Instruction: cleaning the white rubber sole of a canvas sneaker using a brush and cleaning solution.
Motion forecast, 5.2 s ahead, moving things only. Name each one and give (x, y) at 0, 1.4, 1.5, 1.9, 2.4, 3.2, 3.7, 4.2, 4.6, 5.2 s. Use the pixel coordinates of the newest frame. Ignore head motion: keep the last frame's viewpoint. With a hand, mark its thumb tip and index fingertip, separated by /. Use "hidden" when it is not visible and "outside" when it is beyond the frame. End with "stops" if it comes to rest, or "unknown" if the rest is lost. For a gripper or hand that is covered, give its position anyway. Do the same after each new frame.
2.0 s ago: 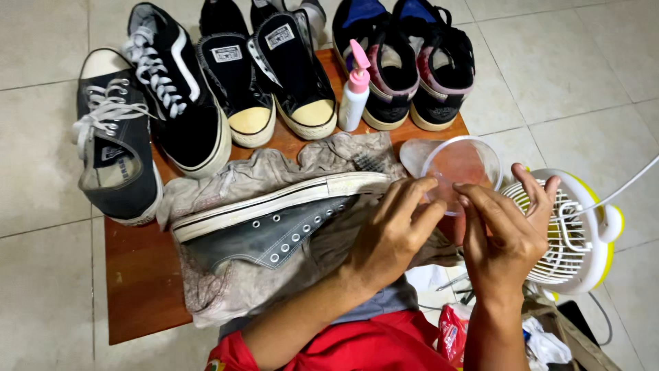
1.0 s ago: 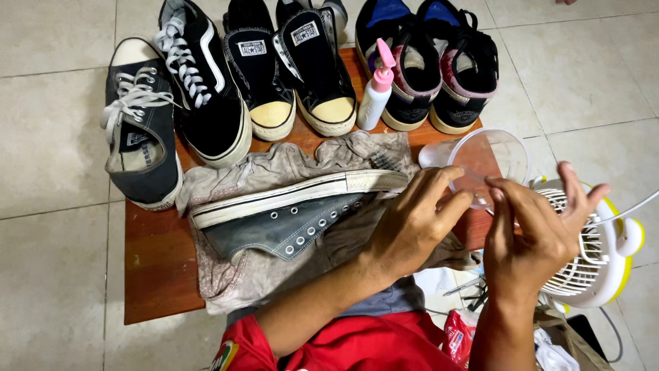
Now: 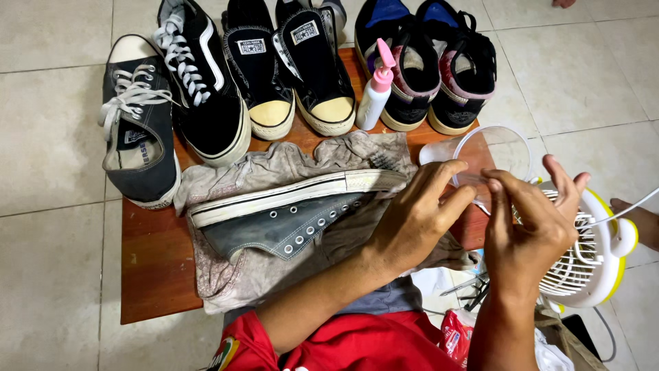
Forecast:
clear plastic toothbrush: (476, 177) (538, 172) (551, 164) (540, 153) (537, 157) (409, 211) (400, 213) (397, 210) (395, 214) (405, 211)
clear plastic cup: (478, 162) (467, 132) stops
left hand: (460, 190)/(466, 194) (448, 169)/(473, 153) (442, 168)/(473, 146) (439, 173)/(472, 131) (378, 222)/(404, 212) (367, 270)/(361, 259) (350, 253)/(341, 235) (352, 249)/(338, 227) (354, 248)/(339, 224) (357, 251)/(345, 225)
right hand: (494, 178)/(483, 176) (598, 214)/(588, 199) (618, 222)/(603, 210) (612, 226)/(601, 208) (599, 241)/(588, 227) (448, 267)/(430, 264) (426, 266)/(423, 259) (409, 258)/(419, 255) (402, 247)/(415, 239) (400, 231)/(409, 215)

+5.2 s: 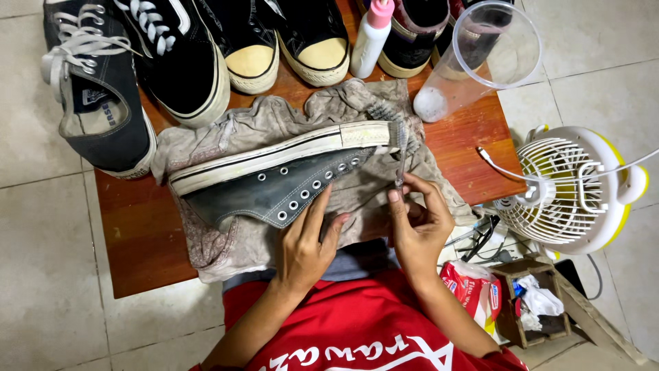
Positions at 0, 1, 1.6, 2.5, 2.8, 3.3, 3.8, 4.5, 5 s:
clear plastic toothbrush: (401, 168) (406, 160) (397, 158) (391, 169) (393, 167) (393, 170) (421, 163) (418, 167) (395, 174)
gray canvas sneaker without laces: (282, 173) (281, 159) (280, 160) (283, 175) stops
left hand: (350, 213)/(336, 186) (338, 198)/(307, 196) (356, 189)/(347, 151) (318, 177)/(357, 208) (316, 178)/(355, 210) (322, 181)/(355, 211) stops
right hand: (394, 190)/(405, 172) (400, 180)/(415, 158) (396, 177)/(403, 158) (396, 189)/(398, 185) (393, 188)/(394, 183) (402, 188)/(402, 181) (414, 182)/(415, 172) (415, 187)/(414, 176) (400, 193)/(401, 184)

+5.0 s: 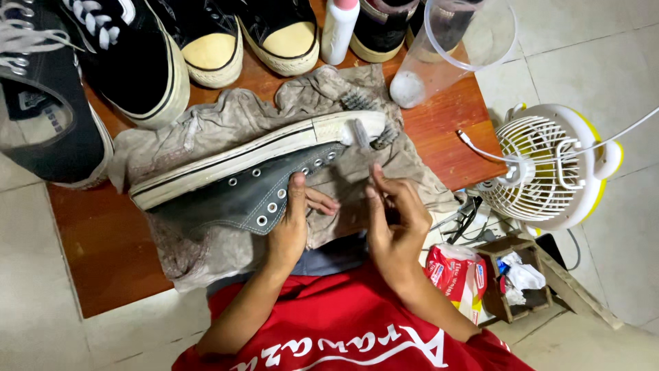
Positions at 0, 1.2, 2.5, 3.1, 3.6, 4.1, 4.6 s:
clear plastic toothbrush: (371, 165) (400, 153) (365, 168) (344, 171) (349, 172) (372, 153) (374, 152)
right hand: (377, 184)/(377, 175) (383, 176)/(386, 166) (368, 190)/(370, 179) (350, 192)/(349, 185) (365, 189)/(363, 181) (371, 181)/(368, 177) (369, 181)/(368, 178)

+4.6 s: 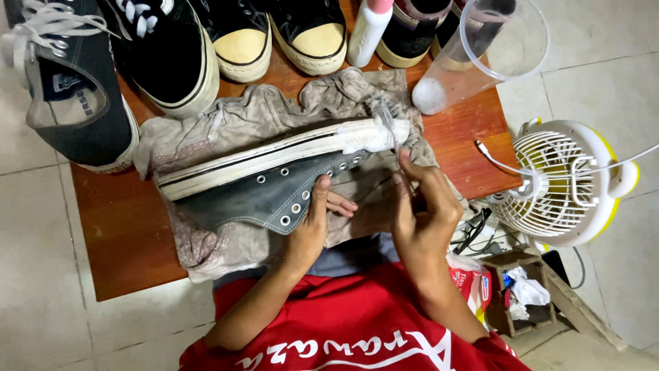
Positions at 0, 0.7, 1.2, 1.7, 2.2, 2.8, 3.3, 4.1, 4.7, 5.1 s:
clear plastic toothbrush: (397, 149) (386, 150) (405, 148) (381, 155) (362, 170) (375, 160) (387, 158) (393, 154) (402, 150) (401, 154)
left hand: (321, 179)/(352, 207) (370, 264)/(375, 239) (300, 188)/(331, 174) (315, 184)/(332, 182) (310, 186)/(333, 171) (309, 188)/(333, 176) (306, 187)/(332, 177) stops
right hand: (390, 178)/(390, 175) (385, 180)/(385, 166) (395, 174)/(396, 169) (380, 182)/(380, 182) (373, 191)/(372, 188) (377, 185)/(377, 179) (390, 179)/(391, 174) (380, 183)/(382, 178) (390, 176)/(390, 175) (398, 176)/(395, 170)

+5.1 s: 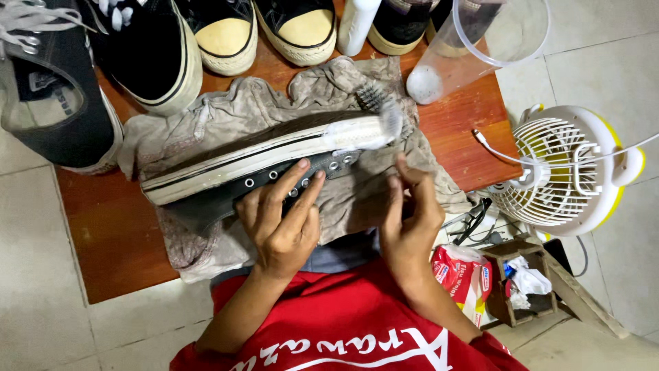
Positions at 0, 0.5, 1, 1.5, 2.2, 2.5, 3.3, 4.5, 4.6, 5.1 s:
clear plastic toothbrush: (397, 153) (391, 152) (350, 173) (386, 155) (371, 166) (396, 156) (384, 164) (390, 165) (413, 148) (392, 162)
right hand: (395, 176)/(392, 170) (382, 178)/(380, 173) (362, 190)/(359, 187) (391, 178)/(385, 169) (379, 186)/(374, 183) (397, 179)/(394, 171) (401, 183)/(397, 173) (392, 186)/(391, 179) (407, 173)/(404, 167) (392, 184)/(390, 176)

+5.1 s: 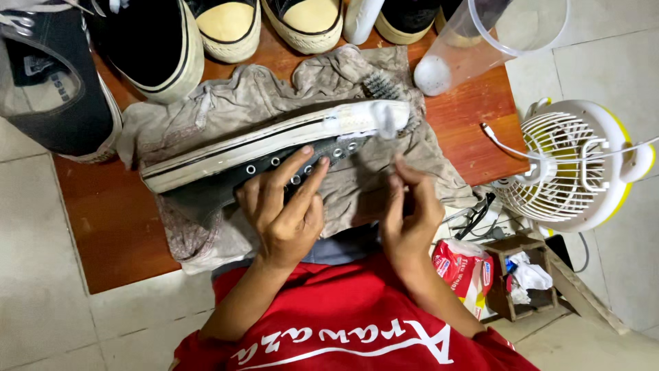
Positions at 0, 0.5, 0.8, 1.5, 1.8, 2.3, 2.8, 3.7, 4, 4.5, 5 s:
clear plastic toothbrush: (394, 155) (407, 152) (414, 150) (412, 140) (410, 144) (382, 156) (382, 150) (365, 163) (372, 157) (410, 138) (382, 152)
right hand: (393, 177)/(392, 169) (416, 174)/(413, 165) (416, 173)/(412, 164) (401, 168)/(399, 161) (401, 170)/(398, 163) (387, 177)/(384, 170) (396, 168)/(391, 161) (385, 176)/(381, 167) (391, 173)/(385, 163) (413, 164)/(408, 154) (384, 174)/(381, 165)

